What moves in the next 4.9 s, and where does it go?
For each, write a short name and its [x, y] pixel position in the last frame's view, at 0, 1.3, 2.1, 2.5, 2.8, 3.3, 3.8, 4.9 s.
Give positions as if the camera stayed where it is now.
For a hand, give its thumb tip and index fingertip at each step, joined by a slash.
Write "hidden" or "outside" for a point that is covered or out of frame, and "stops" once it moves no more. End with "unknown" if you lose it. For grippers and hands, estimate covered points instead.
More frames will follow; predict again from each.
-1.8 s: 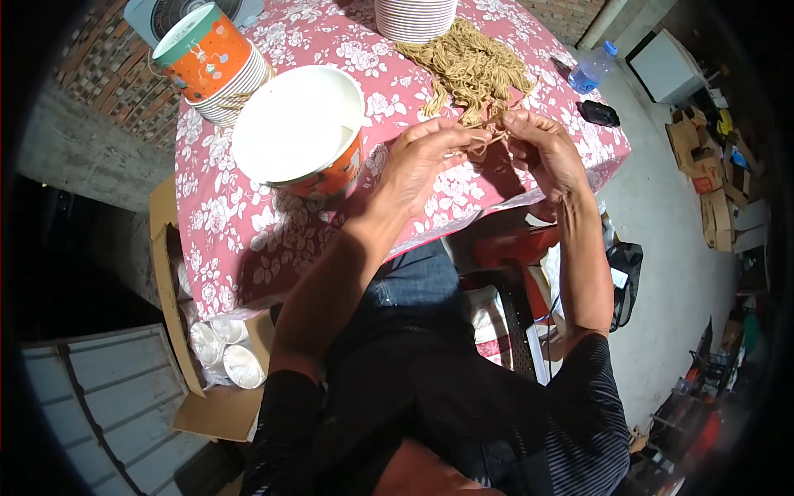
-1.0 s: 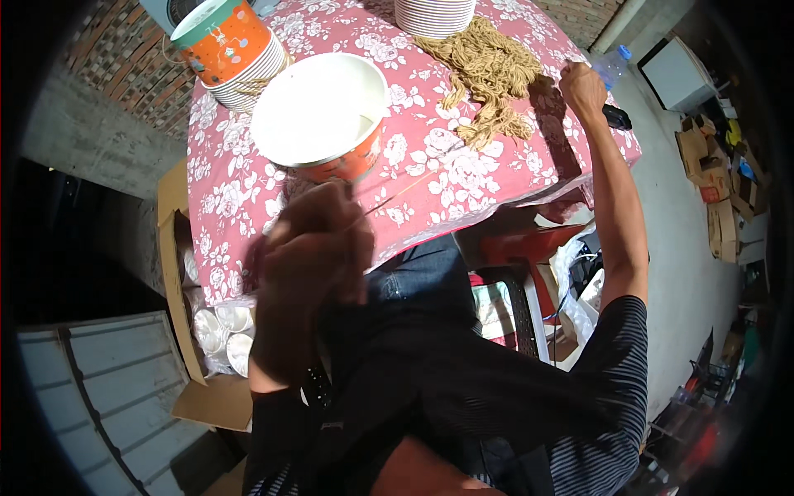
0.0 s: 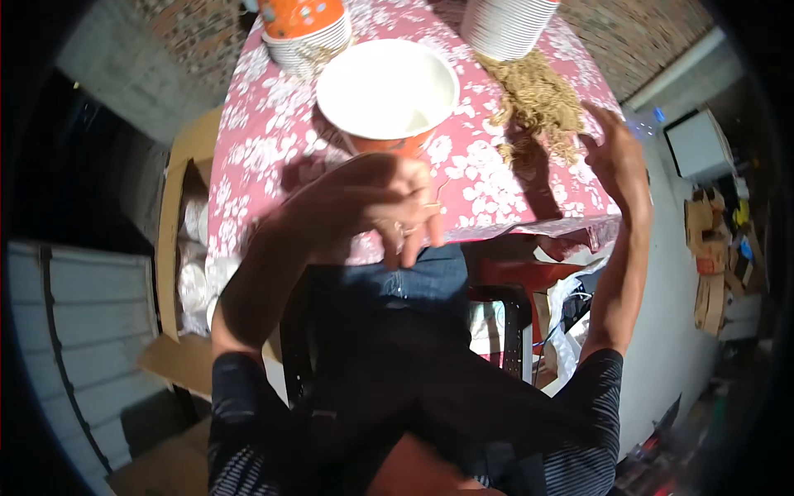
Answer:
orange paper bucket with white interior: [387, 97] [387, 97] [387, 97] [387, 93] [383, 87] [385, 87] [379, 95] [399, 84]
piece of tan twine: [432, 205] [433, 209] [418, 216] [421, 223] [411, 219] [412, 216] [420, 187] [434, 142]
left hand: [417, 206]/[413, 211] [389, 185]/[380, 160] [398, 145]/[401, 114] [400, 143]/[404, 112] [385, 118]/[411, 97] [410, 125]/[414, 123] [389, 103]/[397, 106] [435, 122]/[428, 134]
right hand: [575, 136]/[577, 106] [479, 174]/[482, 176] [429, 155]/[440, 162] [424, 148]/[433, 154] [423, 141]/[430, 144] [422, 137]/[430, 137] [434, 128]/[429, 106] [450, 154]/[447, 131]

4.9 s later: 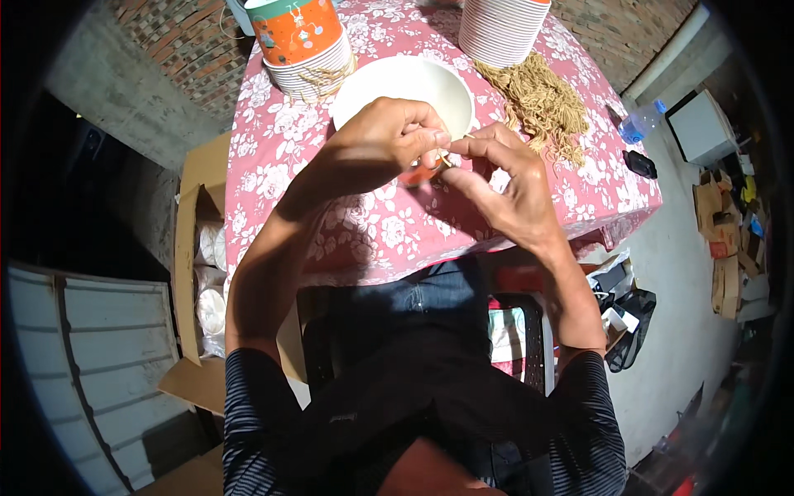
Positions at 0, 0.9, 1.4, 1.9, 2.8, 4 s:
orange paper bucket with white interior: [406, 105] [400, 105] [396, 105] [394, 101] [401, 99] [395, 93]
piece of tan twine: [445, 161] [440, 152] [449, 145] [449, 146] [441, 158] [449, 146]
left hand: [444, 141]/[438, 153] [442, 135]/[439, 146] [440, 134]/[442, 128] [444, 149]/[452, 134] [430, 154]/[432, 151] [445, 154]/[447, 135]
right hand: [461, 172]/[456, 149] [444, 162]/[462, 139] [452, 159]/[456, 147] [455, 155]/[456, 162] [434, 166]/[432, 150] [458, 152]/[461, 141]

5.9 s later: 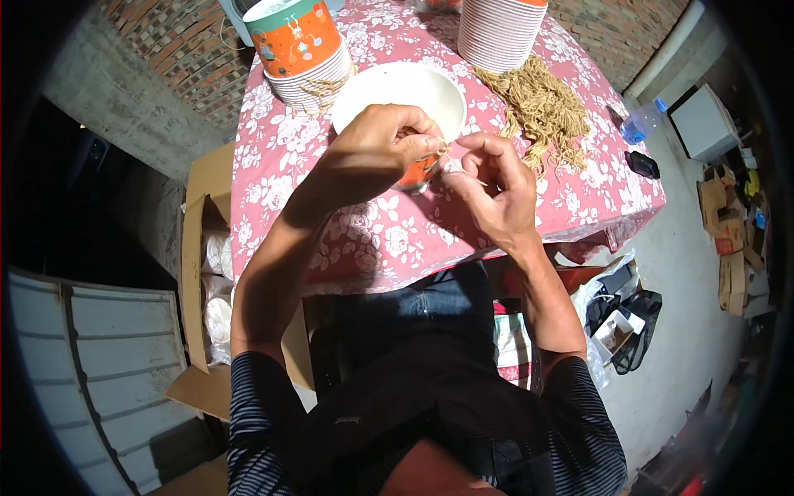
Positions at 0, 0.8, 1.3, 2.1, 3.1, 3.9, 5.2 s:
orange paper bucket with white interior: [402, 109] [401, 114] [389, 120] [453, 108] [395, 109] [397, 107] [399, 118]
piece of tan twine: [439, 156] [457, 150] [475, 150] [510, 117] [446, 138] [451, 139] [513, 115]
left hand: [436, 141]/[431, 147] [445, 173]/[447, 156] [434, 174]/[442, 161] [412, 143]/[432, 123] [430, 169]/[423, 138] [475, 177]/[474, 166] [388, 117]/[399, 99]
right hand: [455, 168]/[462, 148] [480, 138]/[479, 142] [545, 123]/[536, 140] [586, 88]/[586, 66] [478, 165]/[469, 177] [482, 175]/[473, 173] [572, 115]/[559, 105]

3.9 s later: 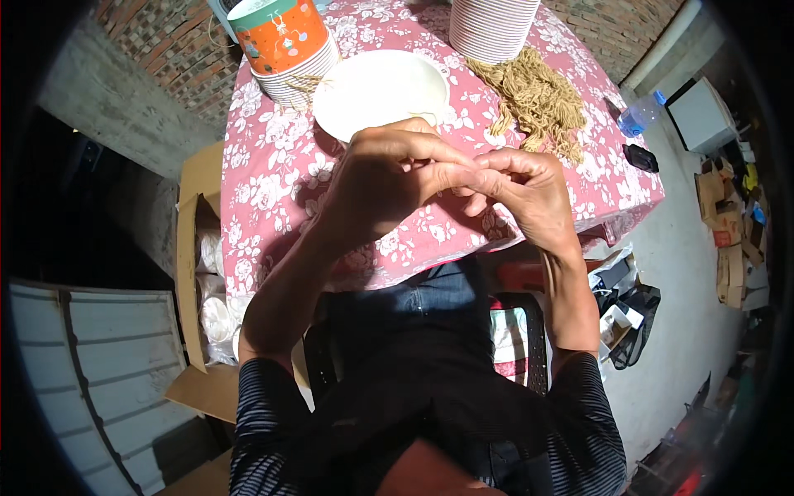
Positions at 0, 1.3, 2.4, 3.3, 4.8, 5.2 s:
orange paper bucket with white interior: [382, 102] [386, 114] [372, 163] [365, 166] [382, 136] [375, 139]
piece of tan twine: [440, 134] [505, 108] [452, 113] [416, 169] [424, 165] [429, 177]
left hand: [466, 174]/[465, 162] [375, 112]/[387, 93] [347, 112]/[364, 102] [381, 179]/[379, 136] [396, 174]/[407, 165] [416, 165]/[405, 173]
right hand: [473, 171]/[464, 169] [569, 108]/[555, 98] [470, 117]/[465, 118] [429, 178]/[436, 176] [441, 183]/[443, 180] [435, 182]/[440, 178]

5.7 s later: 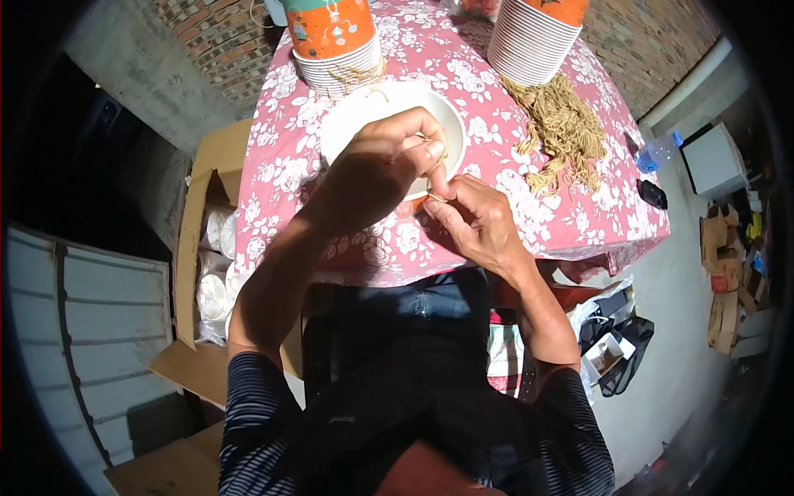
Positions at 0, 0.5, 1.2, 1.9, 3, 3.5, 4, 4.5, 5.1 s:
orange paper bucket with white interior: [396, 136] [415, 146] [406, 132] [403, 137] [415, 140] [426, 143] [436, 146] [425, 147] [425, 143]
piece of tan twine: [437, 180] [476, 181] [459, 142] [452, 156] [458, 159] [466, 170] [468, 173] [480, 171] [466, 164]
left hand: [435, 147]/[435, 156] [449, 182]/[441, 182] [452, 159]/[445, 165] [449, 166]/[446, 146] [456, 178]/[450, 164] [459, 173]/[449, 159] [465, 173]/[458, 159] [470, 199]/[467, 186] [457, 178]/[455, 181]
right hand: [437, 203]/[443, 198] [482, 180]/[490, 170] [456, 184]/[457, 157] [463, 174]/[468, 177] [471, 181]/[466, 164] [476, 197]/[483, 160] [481, 197]/[486, 175] [487, 194]/[490, 196] [479, 183]/[488, 182]

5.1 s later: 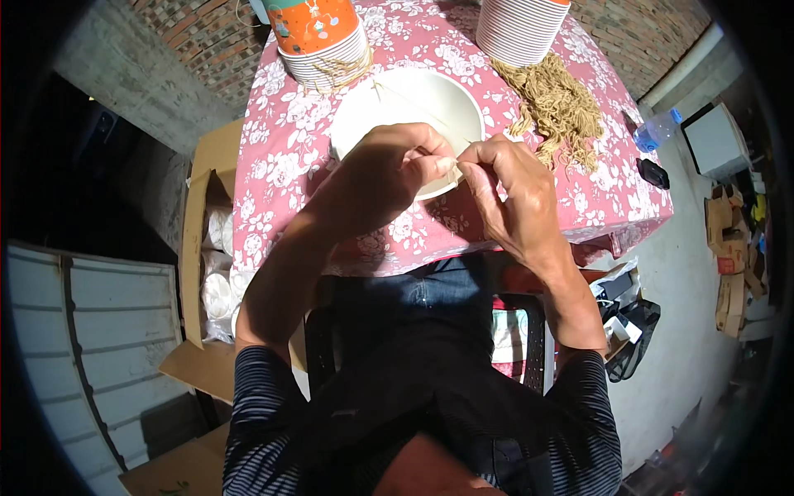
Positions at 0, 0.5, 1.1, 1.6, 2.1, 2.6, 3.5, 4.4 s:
orange paper bucket with white interior: [408, 130] [417, 132] [427, 130] [437, 132] [435, 132] [430, 133] [412, 125] outside
piece of tan twine: [452, 149] [463, 137] [476, 139] [484, 146] [488, 145] [477, 136] [467, 165] hidden
left hand: [443, 164]/[442, 167] [455, 159]/[453, 163] [467, 159]/[465, 133] [474, 162]/[472, 138] [474, 183]/[477, 158] [468, 170]/[469, 154] [460, 173]/[451, 166] outside
right hand: [466, 168]/[475, 166] [479, 167]/[485, 171] [488, 169]/[488, 163] [499, 171]/[502, 171] [515, 161]/[510, 165] [491, 191]/[492, 159] [505, 170]/[498, 154] outside

